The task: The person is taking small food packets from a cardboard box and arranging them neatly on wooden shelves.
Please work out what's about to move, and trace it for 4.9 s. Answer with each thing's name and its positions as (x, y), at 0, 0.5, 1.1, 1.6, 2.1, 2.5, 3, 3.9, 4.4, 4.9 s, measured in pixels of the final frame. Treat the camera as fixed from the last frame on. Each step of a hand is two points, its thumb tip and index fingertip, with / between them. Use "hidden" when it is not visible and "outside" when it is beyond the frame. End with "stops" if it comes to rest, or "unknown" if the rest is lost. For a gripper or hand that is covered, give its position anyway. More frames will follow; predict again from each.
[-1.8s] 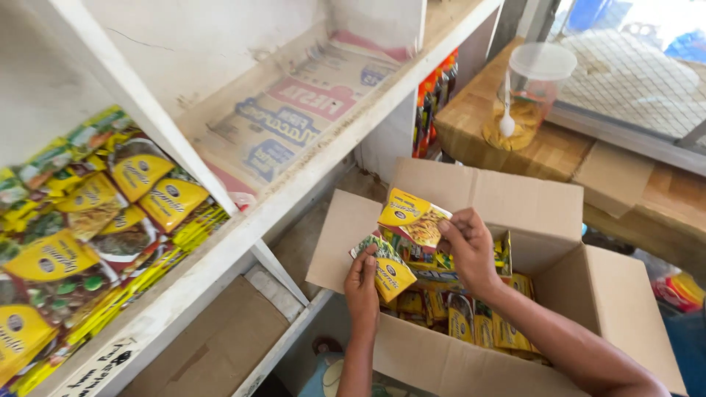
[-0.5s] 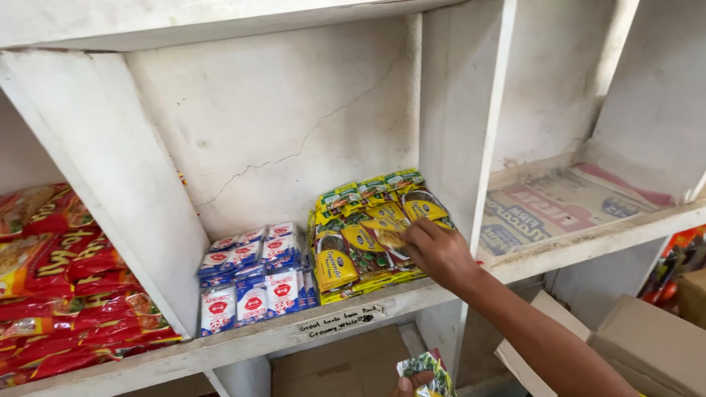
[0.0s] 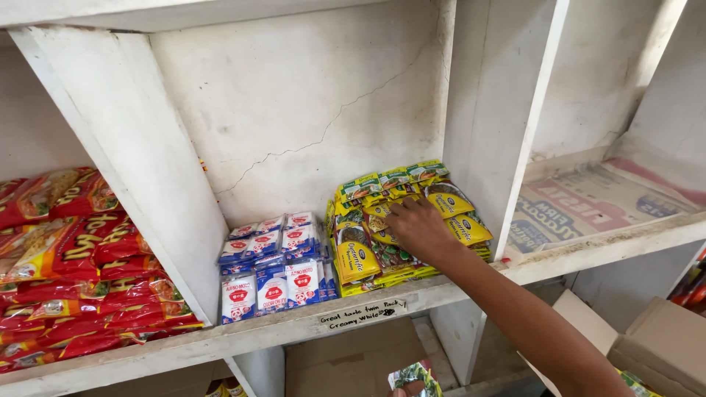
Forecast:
yellow sauce sachet with green vegetable picture: hidden (383, 379) (433, 370) (475, 286) (377, 234) (343, 234) (342, 233) (342, 232) (347, 230) (347, 230)
right hand: (395, 226)/(396, 224) (419, 358)/(406, 340) (470, 389)/(464, 372) (506, 298)/(510, 291) (403, 241)/(398, 232) (359, 248)/(351, 235) (361, 239)/(364, 227) (460, 344)/(451, 330) unknown

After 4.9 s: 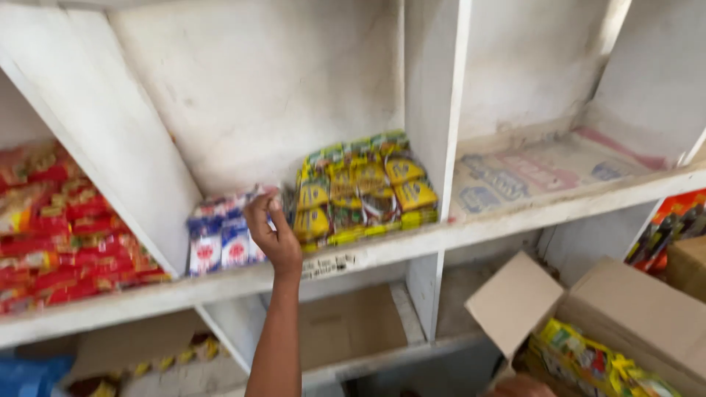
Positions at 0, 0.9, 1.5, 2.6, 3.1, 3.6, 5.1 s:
green and yellow seasoning packet: hidden (667, 386) (667, 386) (667, 386) (667, 386) (667, 386) (654, 379)
left hand: (279, 204)/(284, 195) outside (530, 372)/(539, 369) (563, 346)/(564, 330) (553, 337)/(553, 319) (537, 329)/(534, 308) (585, 393)/(607, 377)
right hand: outside/(481, 387) outside/(483, 388) outside (694, 387)/(695, 385) outside outside (681, 391)/(687, 388)

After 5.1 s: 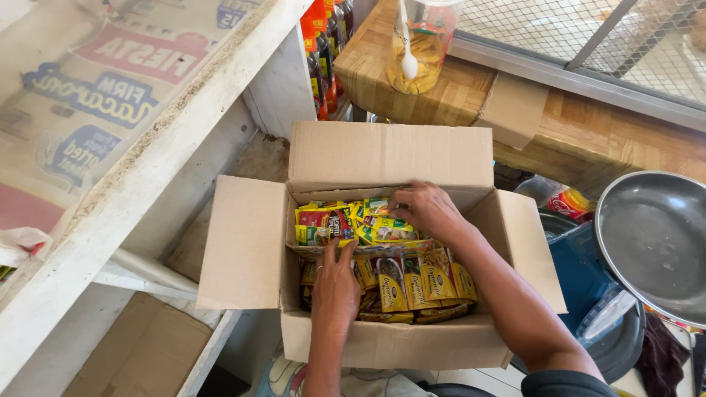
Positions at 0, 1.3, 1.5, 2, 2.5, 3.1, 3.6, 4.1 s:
green and yellow seasoning packet: (381, 207) (328, 228) (328, 228) (328, 228) (328, 228) (328, 228) (328, 228) hidden
left hand: (347, 272)/(353, 243) (345, 275)/(345, 246) (343, 273)/(344, 244) (339, 271)/(341, 250) (338, 271)/(342, 251) (294, 253)/(270, 238) (293, 256)/(276, 237) (300, 256)/(292, 240)
right hand: (394, 212)/(396, 206) (329, 195)/(324, 192) (355, 206)/(351, 206) (334, 205)/(328, 201) (323, 202)/(327, 195) (320, 198)/(324, 190) (326, 202)/(316, 199) (343, 216)/(331, 211)

